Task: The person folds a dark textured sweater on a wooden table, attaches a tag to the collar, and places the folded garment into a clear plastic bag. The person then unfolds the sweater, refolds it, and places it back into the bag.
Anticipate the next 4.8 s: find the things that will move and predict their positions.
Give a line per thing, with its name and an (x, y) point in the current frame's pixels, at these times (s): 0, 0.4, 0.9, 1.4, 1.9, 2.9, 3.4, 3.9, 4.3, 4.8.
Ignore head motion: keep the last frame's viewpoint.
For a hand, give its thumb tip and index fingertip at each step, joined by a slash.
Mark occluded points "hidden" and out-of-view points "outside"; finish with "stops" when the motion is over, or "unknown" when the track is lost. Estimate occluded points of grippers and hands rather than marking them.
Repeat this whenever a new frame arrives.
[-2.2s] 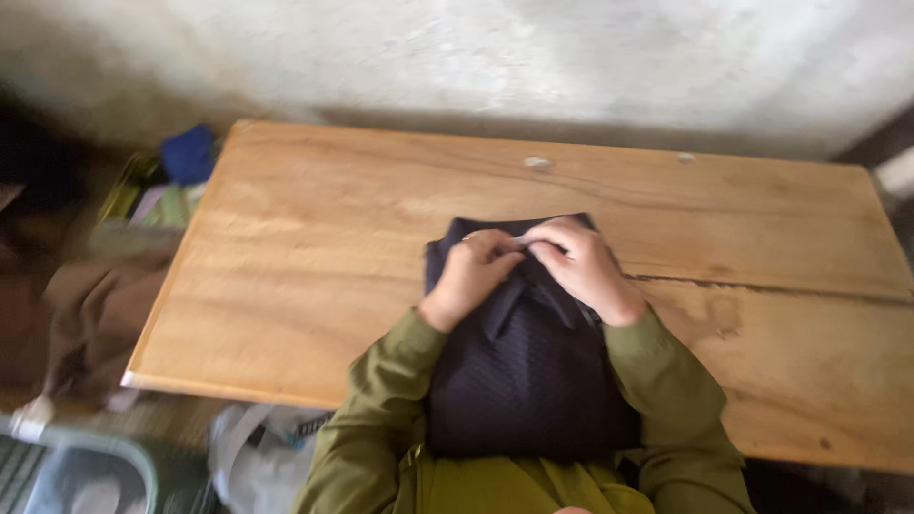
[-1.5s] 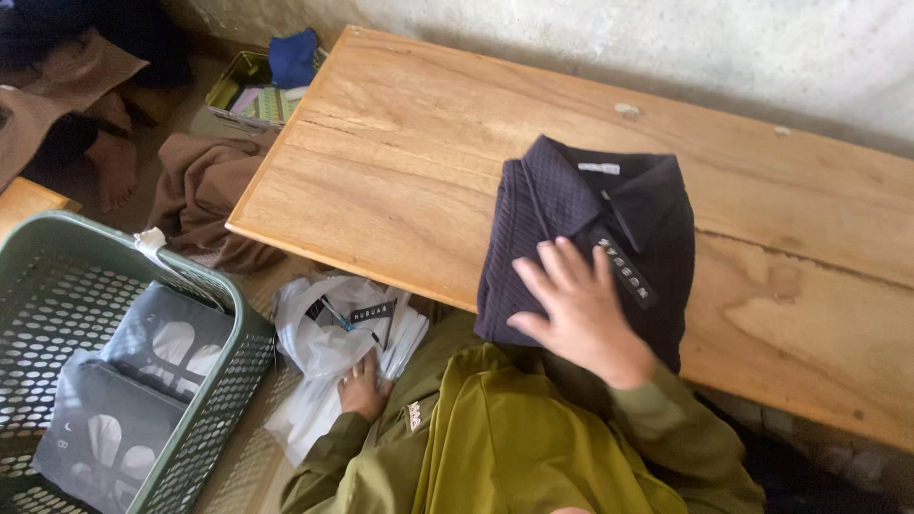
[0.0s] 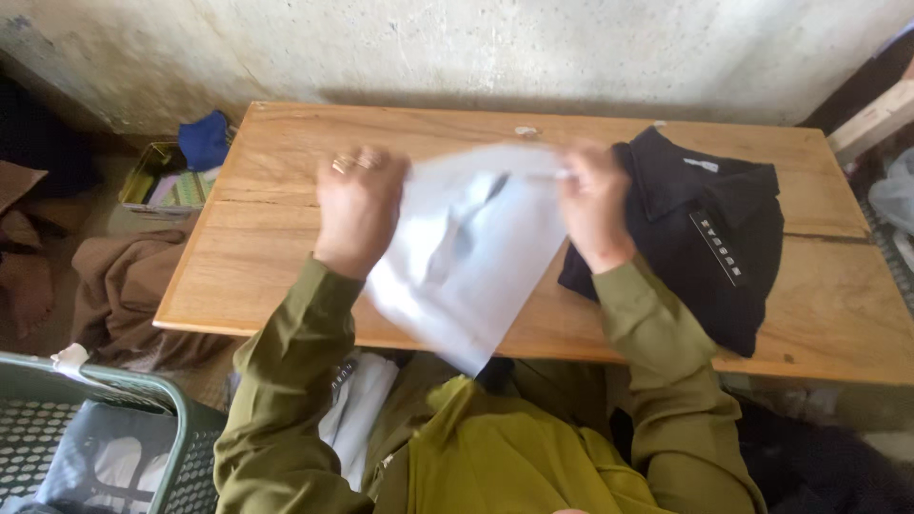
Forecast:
dark textured collared sweater: (685, 236) (685, 236) (685, 236) (685, 236) (685, 236) (685, 236) (685, 236) (692, 236) (690, 229) (617, 215)
frosted plastic bag with logo: (464, 246) (460, 220) (465, 205) (481, 199) (466, 197) (456, 206) (461, 224) (474, 213) stops
black hang tag: (717, 247) (717, 247) (717, 247) (717, 247) (717, 247) (717, 247) (717, 247) (742, 244) (727, 245) hidden
left hand: (396, 181)/(407, 168) (401, 297)/(413, 269) (502, 299)/(500, 288) (419, 275)/(417, 269) (429, 277)/(433, 251) (437, 291)/(426, 246) (483, 303)/(479, 299) (654, 180)/(607, 173) (651, 177)/(621, 162) (508, 238)/(539, 221)
right hand: (566, 162)/(558, 160) (556, 252)/(552, 248) (526, 284)/(523, 286) (578, 250)/(577, 245) (443, 272)/(442, 267) (553, 282)/(554, 278) (551, 307)/(557, 291) (792, 197)/(799, 205) (760, 193)/(794, 169) (720, 288)/(678, 255)

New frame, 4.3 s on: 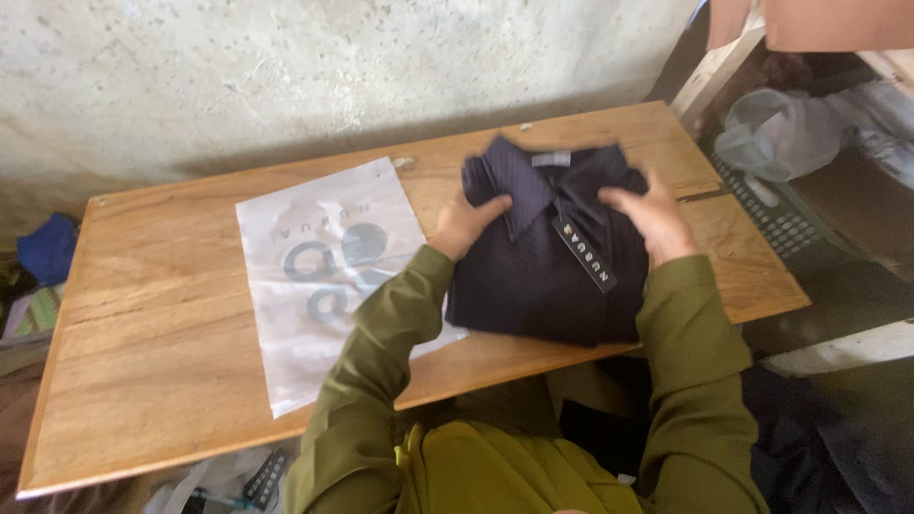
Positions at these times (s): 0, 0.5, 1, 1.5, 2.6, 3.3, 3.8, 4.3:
dark textured collared sweater: (550, 246) (476, 253) (475, 255) (477, 263) (482, 239) (608, 248) (637, 335) (619, 341)
frosted plastic bag with logo: (336, 278) (336, 278) (336, 278) (336, 278) (336, 278) (331, 307) (336, 267) (287, 210)
black hang tag: (584, 254) hidden hidden hidden hidden (495, 294) (539, 393) (537, 400)
left hand: (507, 199)/(480, 188) (389, 291)/(413, 267) (485, 287)/(463, 247) (438, 291)/(419, 275) (510, 281)/(464, 255) (383, 398)/(384, 381) (378, 341)/(378, 337) (202, 272)/(212, 269)
right hand: (603, 194)/(627, 164) (595, 290)/(551, 268) (501, 246)/(511, 212) (537, 244)/(549, 227) (498, 256)/(517, 218) (629, 272)/(618, 266) (674, 373)/(646, 370) (646, 378)/(619, 369)

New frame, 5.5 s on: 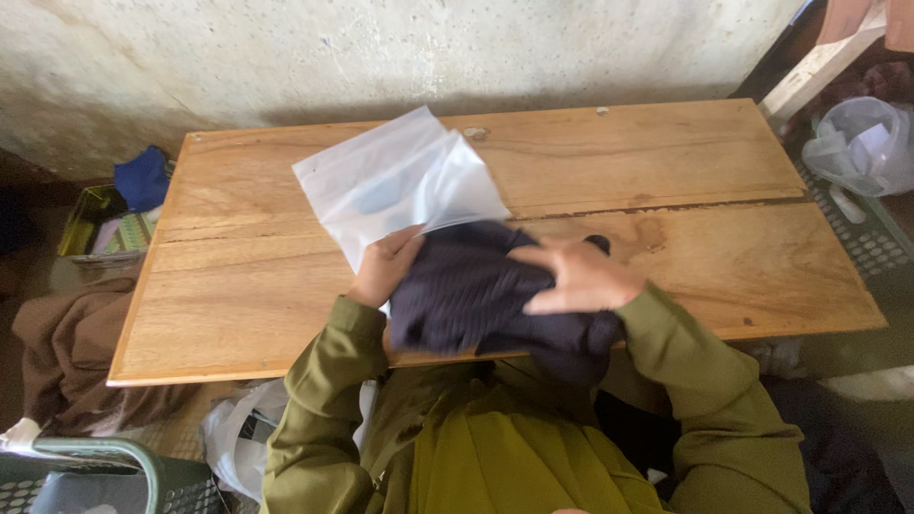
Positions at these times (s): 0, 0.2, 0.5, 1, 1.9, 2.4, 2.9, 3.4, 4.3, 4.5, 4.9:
dark textured collared sweater: (493, 293) (507, 260) (496, 274) (498, 277) (499, 237) (551, 251) (562, 237) (562, 211) (479, 189) (474, 206) (484, 213)
frosted plastic bag with logo: (400, 186) (392, 173) (398, 186) (413, 177) (441, 154) (541, 147) (568, 165) (557, 183) (482, 186) (478, 203) (488, 212)
black hang tag: hidden hidden hidden hidden (577, 337) (544, 341) (513, 345) (542, 349) hidden hidden hidden
left hand: (416, 241)/(419, 228) (412, 263)/(404, 256) (428, 242)/(431, 224) (448, 254)/(450, 241) (444, 211)/(432, 196) (463, 229)/(473, 222) (490, 241)/(494, 234) (512, 290)/(511, 278) (529, 259)/(529, 238) (544, 299)/(544, 276) (549, 307)/(554, 291)
right hand: (532, 312)/(516, 254) (529, 276)/(528, 229) (499, 291)/(505, 239) (492, 269)/(507, 224) (529, 237)/(517, 224) (561, 270)/(538, 258) (518, 265)/(512, 240) (539, 219)/(544, 189) (457, 230)/(451, 192) (474, 220)/(470, 183) (495, 230)/(494, 192)

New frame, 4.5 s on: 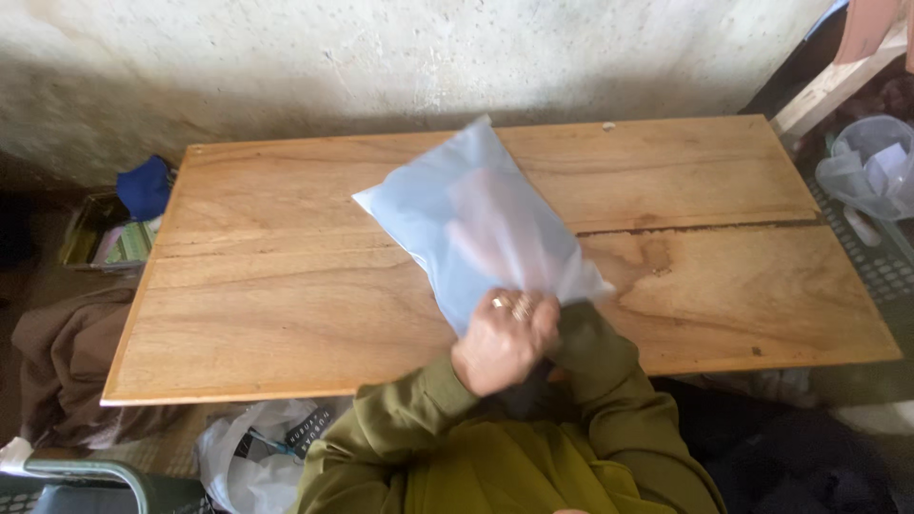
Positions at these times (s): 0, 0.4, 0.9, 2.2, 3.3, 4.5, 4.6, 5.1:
dark textured collared sweater: (471, 228) (482, 235) (500, 262) (504, 214) (498, 249) (510, 235) (510, 234) (515, 239)
frosted plastic bag with logo: (476, 226) (487, 235) (505, 269) (508, 217) (502, 254) (513, 238) stops
black hang tag: hidden hidden hidden (545, 352) (545, 352) (609, 390) (602, 388) (585, 296)
left hand: (544, 328)/(544, 305) (550, 335)/(555, 320) (431, 223)/(414, 197) (603, 274)/(580, 209) (477, 244)/(449, 202) (524, 284)/(530, 271) (533, 306)/(539, 289) (570, 331)/(579, 296)
right hand: (472, 241)/(468, 203) (493, 251)/(492, 212) (475, 361)/(456, 325) (594, 276)/(584, 263) (478, 303)/(470, 272) (598, 348)/(583, 330) (597, 348)/(582, 329) (633, 308)/(624, 300)

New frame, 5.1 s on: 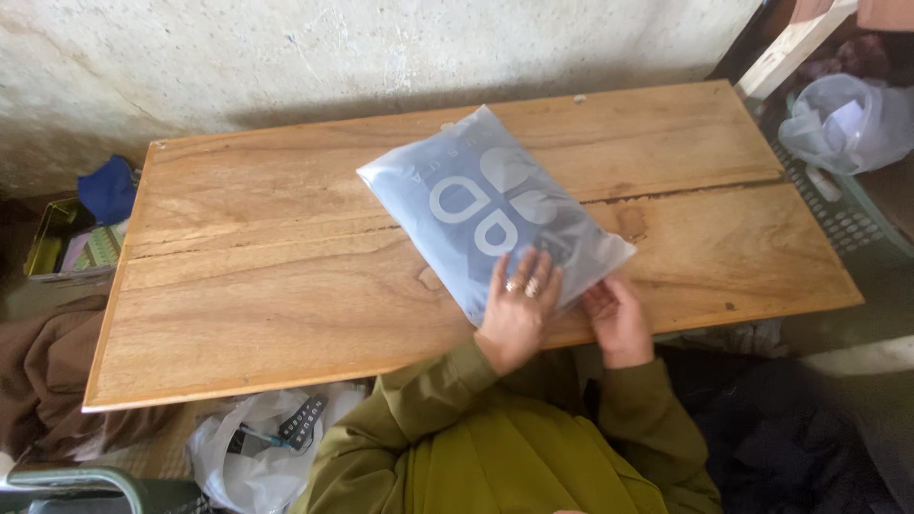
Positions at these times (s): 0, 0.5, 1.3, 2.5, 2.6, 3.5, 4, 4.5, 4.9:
dark textured collared sweater: (488, 214) (493, 224) (491, 213) (470, 238) (470, 243) (479, 251) (484, 266) (164, 399) outside
frosted plastic bag with logo: (491, 217) (497, 227) (495, 216) (470, 248) (467, 252) (477, 260) (484, 273) (167, 404) outside
black hang tag: (550, 250) (516, 184) (516, 184) (489, 215) (483, 235) (463, 266) (455, 279) hidden hidden
left hand: (545, 299)/(553, 264) (550, 311)/(562, 268) (542, 315)/(552, 275) (371, 344)/(376, 336) (357, 356)/(373, 343) (384, 351)/(393, 355) (432, 282)/(434, 276) outside/(107, 493) outside
right hand: (607, 276)/(598, 269) (557, 291)/(559, 269) (567, 249)/(578, 224) (570, 348)/(565, 358) (539, 371)/(537, 385) (577, 374)/(578, 389) (597, 364)/(586, 370) (564, 333)/(553, 337) (531, 322)/(523, 327)

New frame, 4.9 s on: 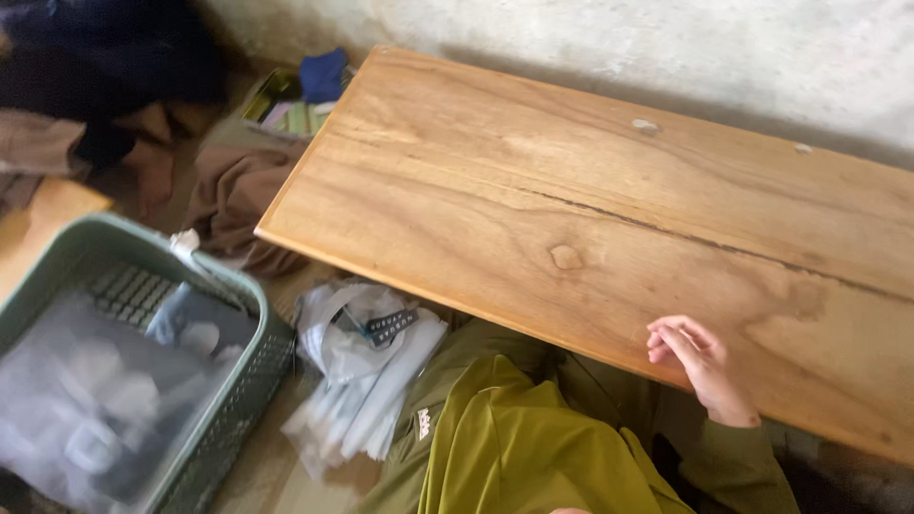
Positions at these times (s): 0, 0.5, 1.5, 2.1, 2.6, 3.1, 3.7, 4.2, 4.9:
dark textured sweater: hidden hidden (705, 205) (678, 211) (669, 302) (701, 304) (718, 332) (596, 258) (605, 195)
left hand: (151, 436)/(132, 423) (478, 226)/(479, 202) (605, 297)/(607, 250) (593, 223)/(588, 219) (464, 228)/(476, 225) (512, 276)/(497, 237) (703, 272)/(702, 247) (534, 219)/(567, 191) (453, 37)/(449, 50)
right hand: (665, 330)/(652, 331) outside (685, 44)/(673, 12) (708, 273)/(716, 263) outside (724, 270)/(739, 247) outside (671, 295)/(677, 283) outside

